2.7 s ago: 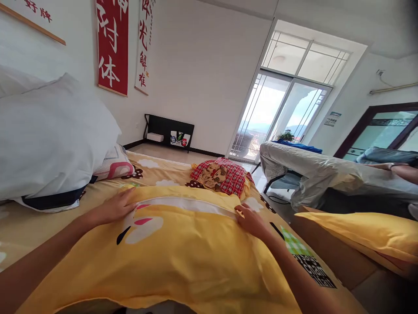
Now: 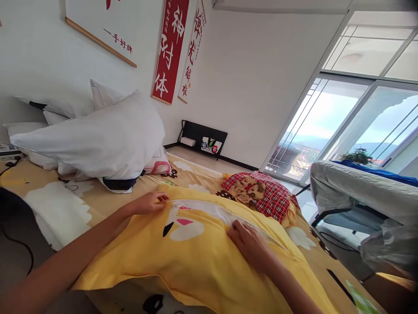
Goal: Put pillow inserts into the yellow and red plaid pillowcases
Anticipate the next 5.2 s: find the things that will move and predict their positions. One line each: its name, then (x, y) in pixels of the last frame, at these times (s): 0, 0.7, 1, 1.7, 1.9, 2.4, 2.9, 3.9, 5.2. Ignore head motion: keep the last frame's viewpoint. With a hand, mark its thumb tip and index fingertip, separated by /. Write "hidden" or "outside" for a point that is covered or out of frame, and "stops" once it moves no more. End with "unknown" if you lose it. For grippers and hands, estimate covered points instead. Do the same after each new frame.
yellow cartoon pillowcase with pillow inside: (199, 253) (198, 248) (192, 234) (195, 224) (197, 226) (212, 243) (239, 253) (214, 230) (203, 225)
left hand: (165, 205)/(169, 201) (166, 209)/(169, 207) (168, 211)/(169, 210) (162, 203)/(166, 200) (162, 205)/(166, 204) (167, 207)/(168, 206) (185, 218)/(190, 202) (177, 181)/(172, 187) (253, 236)/(256, 237)
right hand: (229, 231)/(230, 231) (246, 207)/(245, 203) (197, 213)/(194, 207) (171, 223)/(167, 211) (175, 223)/(168, 210) (281, 217)/(270, 208) (292, 256)/(283, 245) (262, 226)/(258, 229) (265, 238)/(259, 239)

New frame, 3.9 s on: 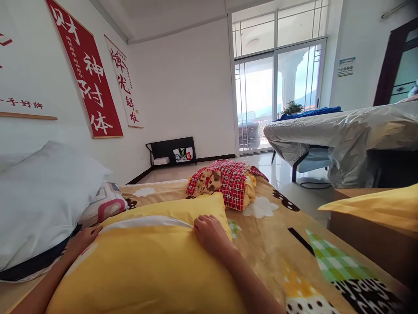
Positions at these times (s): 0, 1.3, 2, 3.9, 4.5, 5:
yellow cartoon pillowcase with pillow inside: (150, 260) (134, 261) (130, 256) (151, 271) (150, 271) (154, 265)
left hand: (102, 223)/(97, 234) (190, 242)/(193, 243) (182, 247)/(181, 252) (199, 223)/(200, 230) (196, 220)/(193, 224) (161, 215)/(155, 218)
right hand: (198, 225)/(197, 230) (205, 237)/(200, 242) (199, 226)/(200, 235) (207, 223)/(204, 225) (204, 223)/(204, 229) (207, 222)/(207, 227)

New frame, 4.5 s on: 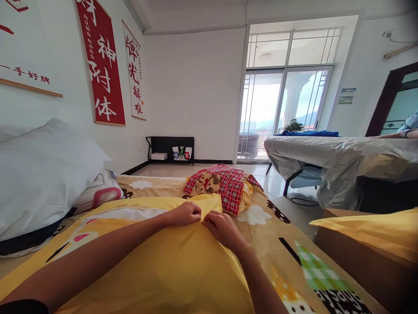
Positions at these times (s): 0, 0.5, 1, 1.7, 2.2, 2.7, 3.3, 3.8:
yellow cartoon pillowcase with pillow inside: (150, 260) (154, 255) (133, 251) (126, 239) (124, 251) (121, 250) (124, 245) (129, 239)
left hand: (199, 217)/(195, 220) (164, 208)/(158, 210) (122, 210)/(115, 212) (115, 212)/(105, 216) (95, 213)/(86, 219) (104, 213)/(96, 220) (73, 213)/(68, 221) (79, 224)/(90, 212)
right hand: (205, 221)/(204, 227) (207, 221)/(206, 225) (198, 219)/(191, 214) (138, 219)/(132, 224) (127, 222)/(122, 222) (130, 221)/(123, 223) (133, 221)/(126, 224) (157, 214)/(157, 212)

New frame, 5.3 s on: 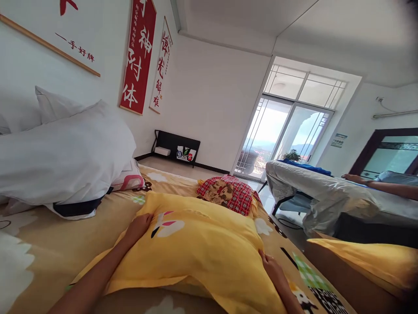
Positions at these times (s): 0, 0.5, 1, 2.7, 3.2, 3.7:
yellow cartoon pillowcase with pillow inside: (193, 244) (196, 239) (195, 244) hidden hidden (192, 253)
left hand: (153, 212)/(150, 220) (196, 197)/(195, 189) (180, 210)/(183, 204) unknown
right hand: (261, 247)/(260, 258) (227, 211)/(226, 203) (232, 226)/(233, 219) unknown

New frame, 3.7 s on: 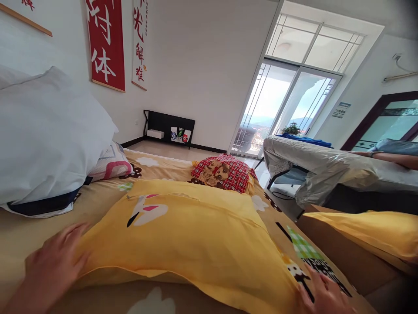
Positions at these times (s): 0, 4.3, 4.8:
yellow cartoon pillowcase with pillow inside: (186, 237) (195, 207) (197, 209)

